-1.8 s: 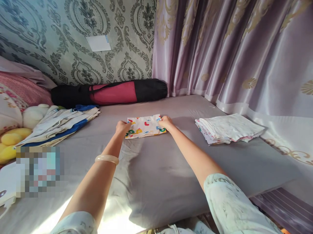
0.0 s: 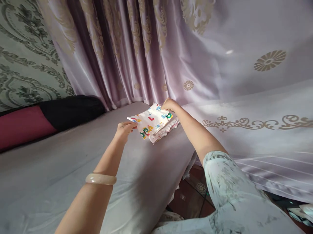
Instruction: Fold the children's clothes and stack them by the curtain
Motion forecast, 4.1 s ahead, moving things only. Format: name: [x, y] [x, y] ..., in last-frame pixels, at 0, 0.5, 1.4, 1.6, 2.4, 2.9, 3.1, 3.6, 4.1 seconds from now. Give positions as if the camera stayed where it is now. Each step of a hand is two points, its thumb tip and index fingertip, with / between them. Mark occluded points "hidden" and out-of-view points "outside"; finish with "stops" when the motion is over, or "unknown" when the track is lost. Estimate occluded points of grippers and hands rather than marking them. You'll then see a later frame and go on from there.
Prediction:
folded white garment with colorful print: [152, 120] [162, 118] [161, 122] stops
left hand: [138, 124]/[137, 125] [151, 121]/[149, 123] [152, 125]/[152, 127] [152, 125]/[152, 127] [164, 122]/[156, 118] [166, 125]/[156, 120] [166, 125]/[156, 119] [165, 125]/[155, 119] [155, 131]/[147, 124]
right hand: [162, 111]/[164, 109] [173, 109]/[173, 108] [173, 111]/[173, 110] [173, 113]/[173, 113] [164, 111]/[163, 111] [163, 114]/[163, 113] [164, 114]/[163, 112] [158, 117]/[154, 118] [158, 118]/[154, 117]

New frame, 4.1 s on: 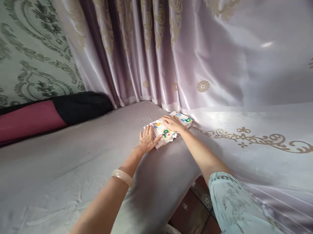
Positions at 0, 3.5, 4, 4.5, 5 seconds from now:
folded white garment with colorful print: [167, 127] [173, 122] stops
white baby shirt with blue trim: hidden hidden outside outside [6, 173]

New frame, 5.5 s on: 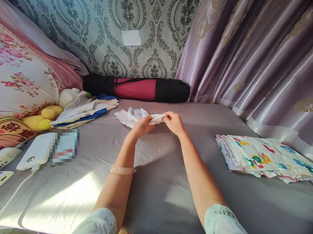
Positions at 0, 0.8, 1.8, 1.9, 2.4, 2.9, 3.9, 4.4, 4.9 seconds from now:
white baby shirt with blue trim: [137, 118] [167, 124] [161, 138] [161, 138] [161, 135] [160, 132] [157, 112] [165, 115] [164, 112]
left hand: [154, 126]/[155, 123] [139, 107]/[140, 105] [148, 123]/[146, 122] [149, 122]/[145, 123] [150, 114]/[146, 118] [138, 108]/[136, 108] unknown
right hand: [164, 117]/[161, 116] [193, 106]/[188, 106] [177, 120]/[175, 121] [176, 121]/[175, 121] [179, 116]/[178, 119] [188, 107]/[185, 109] [188, 87]/[184, 92] [191, 90]/[186, 94] [192, 90]/[188, 92]

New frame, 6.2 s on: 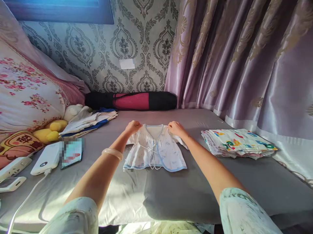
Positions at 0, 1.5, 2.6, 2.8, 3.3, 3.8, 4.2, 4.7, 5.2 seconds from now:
white baby shirt with blue trim: [155, 147] [153, 139] [153, 138] stops
left hand: [143, 125]/[142, 129] [146, 120]/[143, 122] [146, 121]/[146, 119] [156, 123]/[157, 122] [162, 128]/[163, 125] [160, 128]/[163, 125] stops
right hand: [168, 126]/[168, 129] [164, 121]/[165, 122] [172, 120]/[174, 122] [178, 129]/[181, 127] [181, 124]/[178, 124] [190, 126]/[187, 125] [185, 129]/[186, 129] [186, 123]/[187, 122] [174, 123]/[172, 121]

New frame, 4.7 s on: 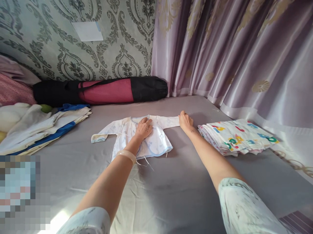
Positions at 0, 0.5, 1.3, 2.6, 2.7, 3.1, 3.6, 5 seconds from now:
left hand: [149, 125]/[151, 120] [148, 125]/[151, 121] [138, 133]/[143, 128] unknown
right hand: [180, 116]/[181, 115] [165, 118]/[163, 115] [143, 121]/[145, 116] [122, 125]/[124, 120] [123, 125]/[124, 120] [122, 126]/[124, 120] [122, 127]/[122, 120] [163, 122]/[164, 118]

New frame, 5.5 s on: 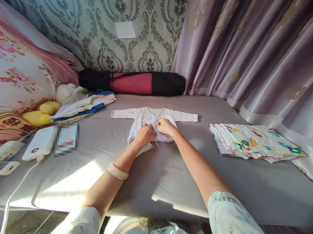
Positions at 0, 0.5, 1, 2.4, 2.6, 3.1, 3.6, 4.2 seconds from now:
left hand: [155, 134]/[153, 130] [148, 132]/[150, 131] [150, 129]/[151, 131] [152, 129]/[149, 132] [152, 130]/[149, 133] [149, 131]/[149, 134] [154, 131]/[153, 129] [156, 132]/[157, 132]
right hand: [159, 125]/[157, 128] [158, 131]/[159, 127] [160, 127]/[159, 127] [175, 124]/[176, 126] [173, 131]/[176, 133] [175, 135]/[178, 137] [173, 127]/[174, 126] [163, 118]/[164, 120]

